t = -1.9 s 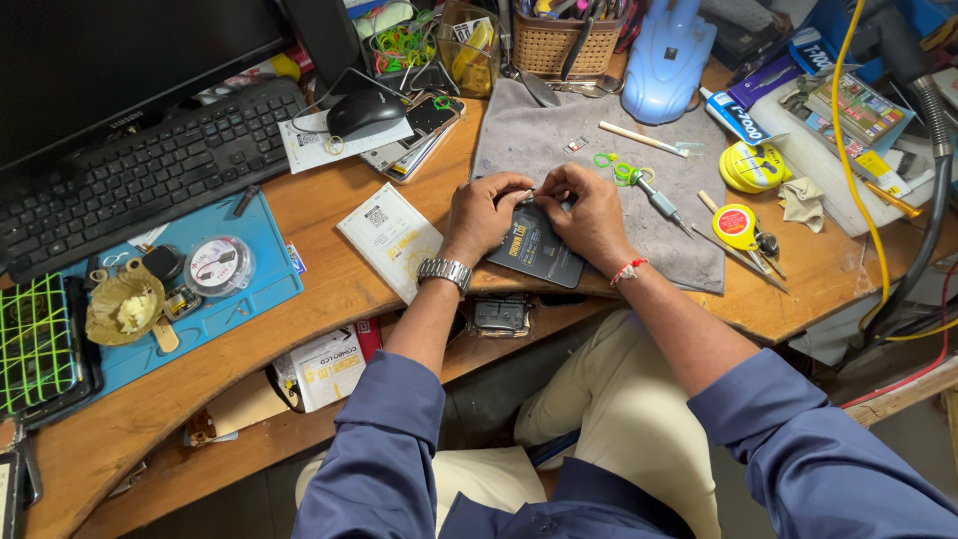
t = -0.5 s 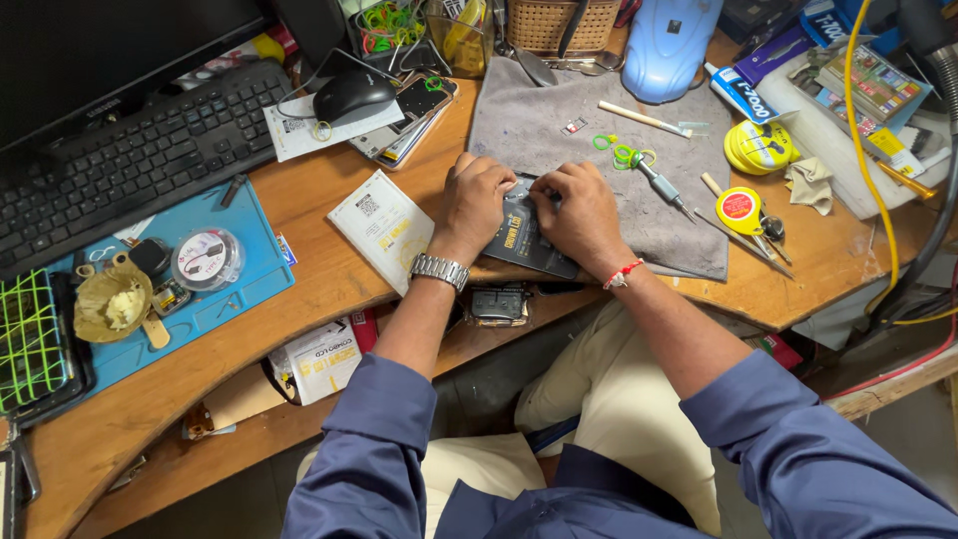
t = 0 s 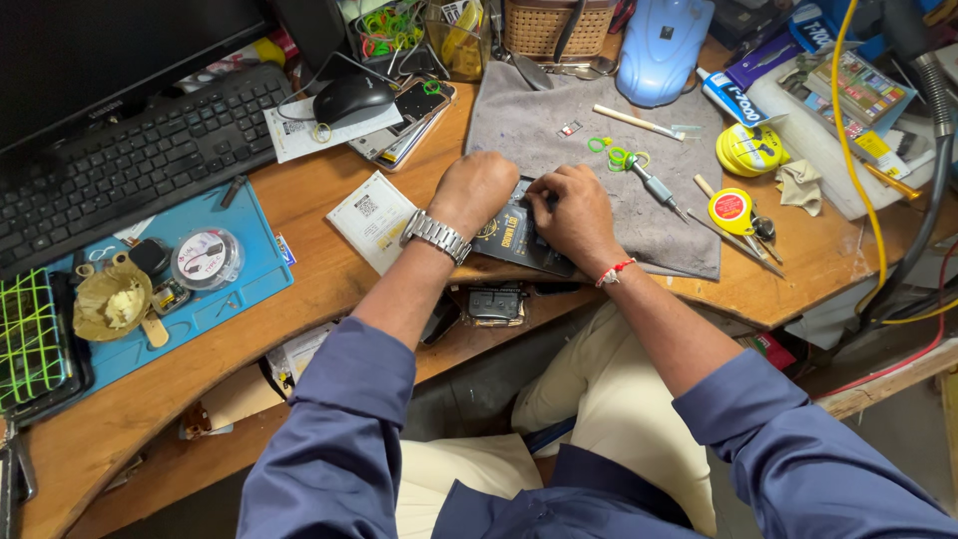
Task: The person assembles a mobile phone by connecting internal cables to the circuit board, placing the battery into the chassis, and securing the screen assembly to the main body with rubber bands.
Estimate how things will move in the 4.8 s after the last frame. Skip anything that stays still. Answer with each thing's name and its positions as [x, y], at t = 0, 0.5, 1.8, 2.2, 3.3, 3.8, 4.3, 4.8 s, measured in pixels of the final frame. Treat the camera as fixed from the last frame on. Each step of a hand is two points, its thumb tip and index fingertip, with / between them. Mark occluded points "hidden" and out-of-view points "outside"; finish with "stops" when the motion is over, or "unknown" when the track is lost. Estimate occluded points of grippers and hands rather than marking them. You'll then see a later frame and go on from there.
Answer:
left hand: [497, 175]/[496, 183] [500, 183]/[504, 184] [505, 180]/[505, 177] [505, 173]/[507, 172] [508, 173]/[508, 175] [508, 176]/[509, 175] [497, 165]/[495, 163] [504, 170]/[494, 174]
right hand: [533, 198]/[533, 195] [531, 197]/[533, 195] [536, 189]/[536, 188] [533, 190]/[533, 188] [525, 189]/[528, 186] [528, 182]/[530, 179] stops

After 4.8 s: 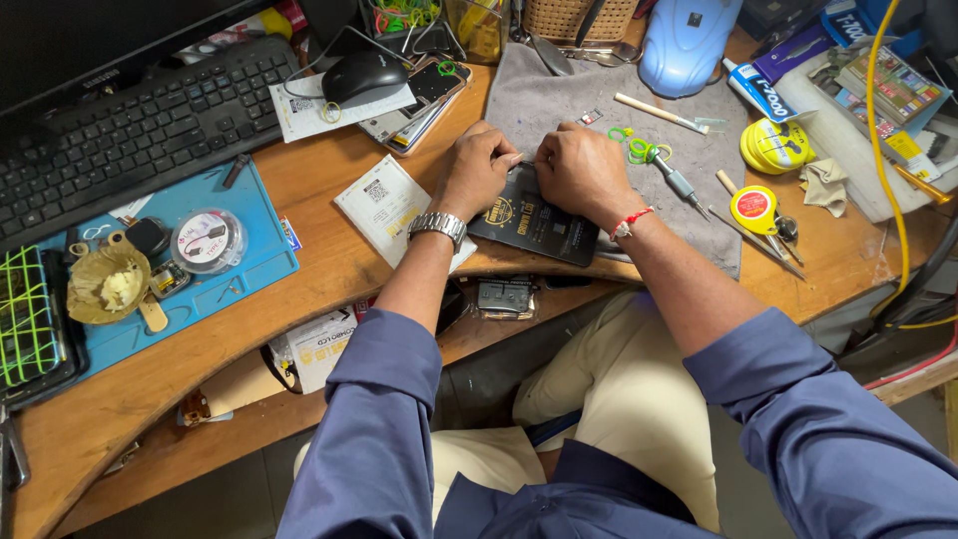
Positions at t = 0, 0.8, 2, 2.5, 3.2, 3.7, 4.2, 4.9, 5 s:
left hand: [518, 156]/[508, 160] [512, 153]/[510, 148] [500, 162]/[506, 132] [500, 166]/[507, 135] [517, 138]/[517, 137] [518, 159]/[524, 159] [502, 157]/[521, 164] stops
right hand: [543, 163]/[547, 164] [573, 178]/[575, 176] [525, 193]/[520, 187] [515, 179]/[513, 189] [544, 174]/[543, 170] stops

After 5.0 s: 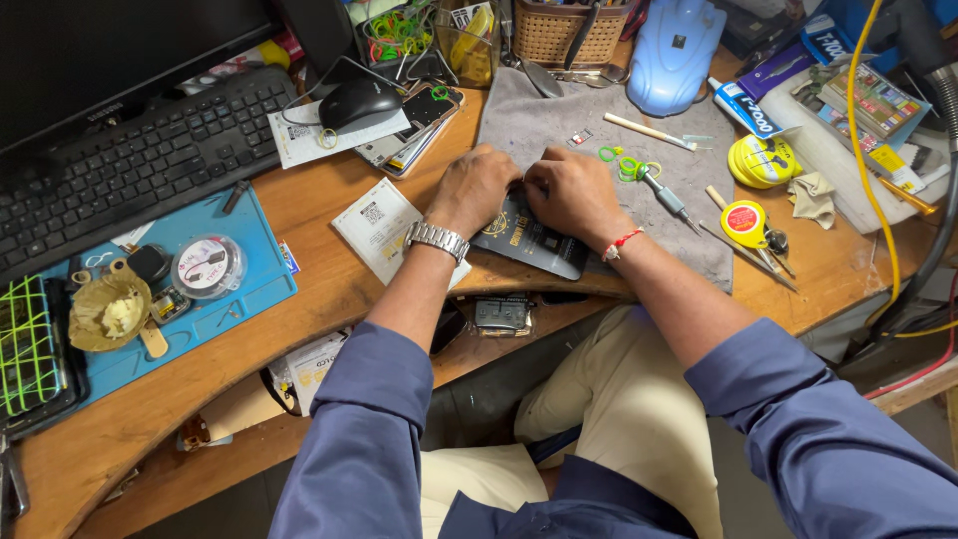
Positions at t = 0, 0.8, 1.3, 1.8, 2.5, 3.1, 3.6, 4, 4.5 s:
dark phone chassis: [519, 193] [527, 199] [525, 199] [523, 200] [544, 202] [526, 198] stops
right hand: [529, 188]/[531, 184] [543, 186]/[540, 182] [532, 192]/[535, 186] [533, 188]/[535, 183] [592, 169]/[590, 161] [539, 190]/[540, 189] stops

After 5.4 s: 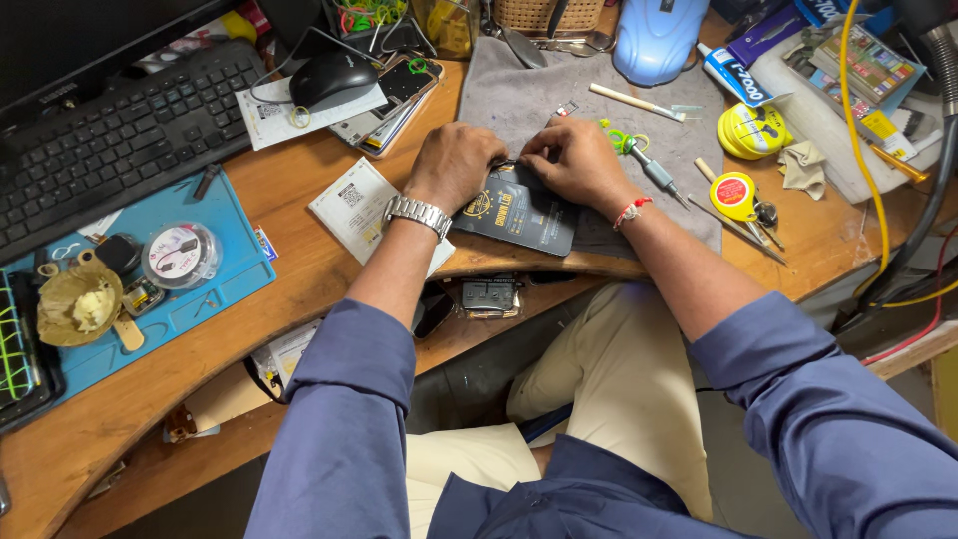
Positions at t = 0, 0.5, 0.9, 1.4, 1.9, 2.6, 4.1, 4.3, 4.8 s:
left hand: [489, 153]/[501, 159] [489, 152]/[502, 159] [497, 157]/[505, 157] [494, 150]/[504, 151] [503, 154]/[506, 154] [504, 153]/[507, 152] [479, 231]/[448, 230] [511, 245]/[502, 250] [507, 232]/[514, 248]
right hand: [527, 162]/[528, 155] [525, 160]/[526, 153] [522, 157]/[525, 150] [532, 152]/[532, 146] [529, 154]/[530, 146] [522, 154]/[523, 147] [518, 155]/[518, 153] [518, 150]/[521, 152] [542, 254]/[540, 189]

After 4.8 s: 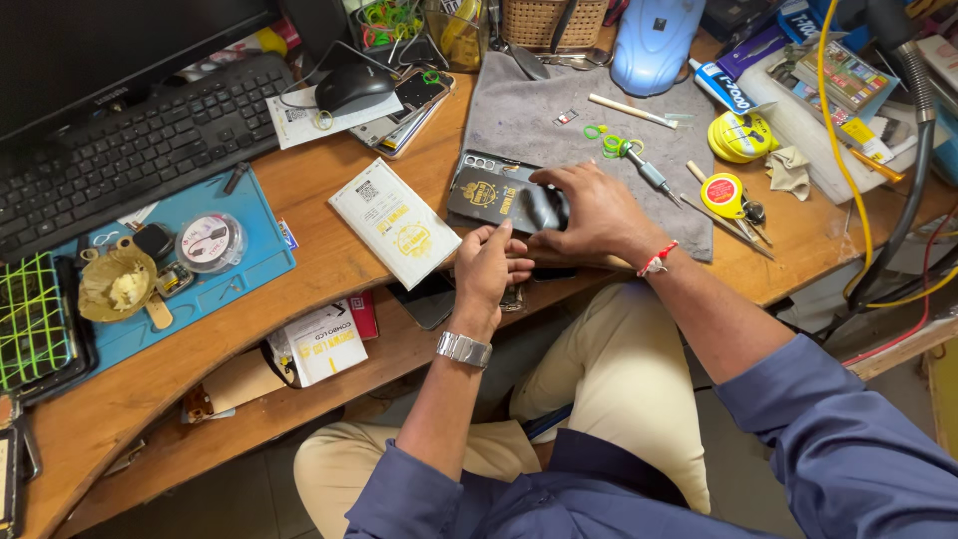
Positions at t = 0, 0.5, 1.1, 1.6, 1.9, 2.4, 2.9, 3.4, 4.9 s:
black phone screen with gold logo: [509, 201] [510, 193] [512, 183] [510, 180] [509, 179] [511, 176] [526, 189] [555, 172] [591, 180]
dark phone chassis: [509, 169] [509, 169] [512, 169] [508, 196] [508, 195] [510, 191] [532, 176] [564, 123] [605, 160]
left hand: [506, 221]/[512, 238] [511, 215]/[518, 230] [516, 208]/[521, 220] [465, 176]/[450, 178] [472, 184]/[451, 184] [479, 179]/[448, 188] [488, 165]/[487, 161] [547, 143]/[539, 128] [564, 175]/[594, 144]
right hand: [538, 239]/[535, 179] [543, 226]/[539, 184] [544, 216]/[541, 173] [540, 217]/[536, 184] [538, 218]/[534, 184] [541, 219]/[540, 185] [540, 244]/[559, 181] [583, 124]/[576, 107] [608, 160]/[609, 139]

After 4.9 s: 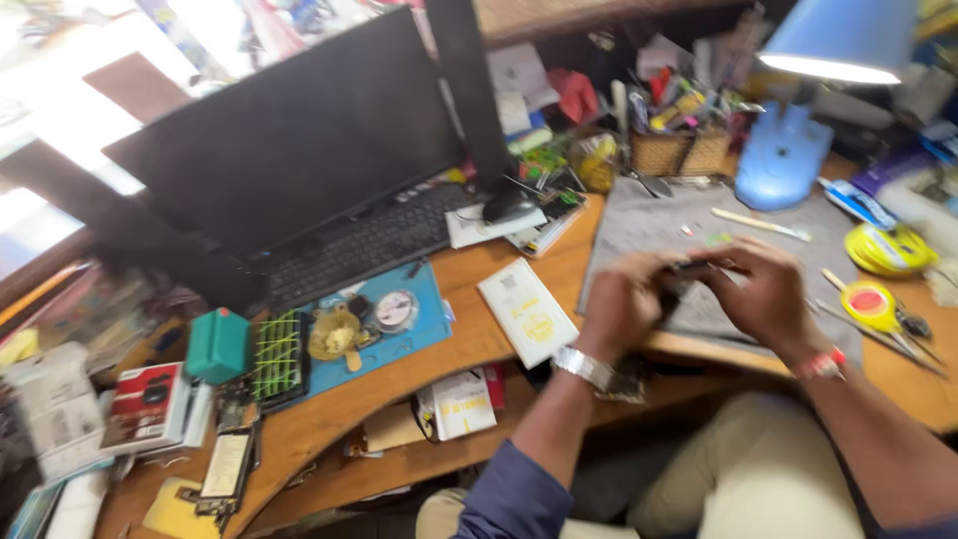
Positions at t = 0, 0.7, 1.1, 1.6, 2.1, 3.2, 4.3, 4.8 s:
black phone screen with gold logo: [677, 284] [638, 285] [634, 286] [628, 285] [614, 293] [642, 286] [665, 280] [655, 261]
dark phone chassis: [689, 268] [639, 277] [635, 278] [629, 277] [615, 285] [643, 280] [666, 275] [659, 252]
left hand: [651, 279]/[678, 255] [619, 285]/[619, 269] [618, 284]/[618, 273] [612, 286]/[617, 270] [611, 293]/[604, 277] [633, 286]/[638, 271] [666, 279]/[668, 269] [642, 275]/[633, 245]
right hand: [693, 269]/[693, 252] [663, 288]/[664, 273] [653, 285]/[655, 278] [639, 289]/[638, 273] [635, 290]/[629, 283] [660, 288]/[648, 277] [699, 278]/[692, 267] [682, 258]/[675, 239]

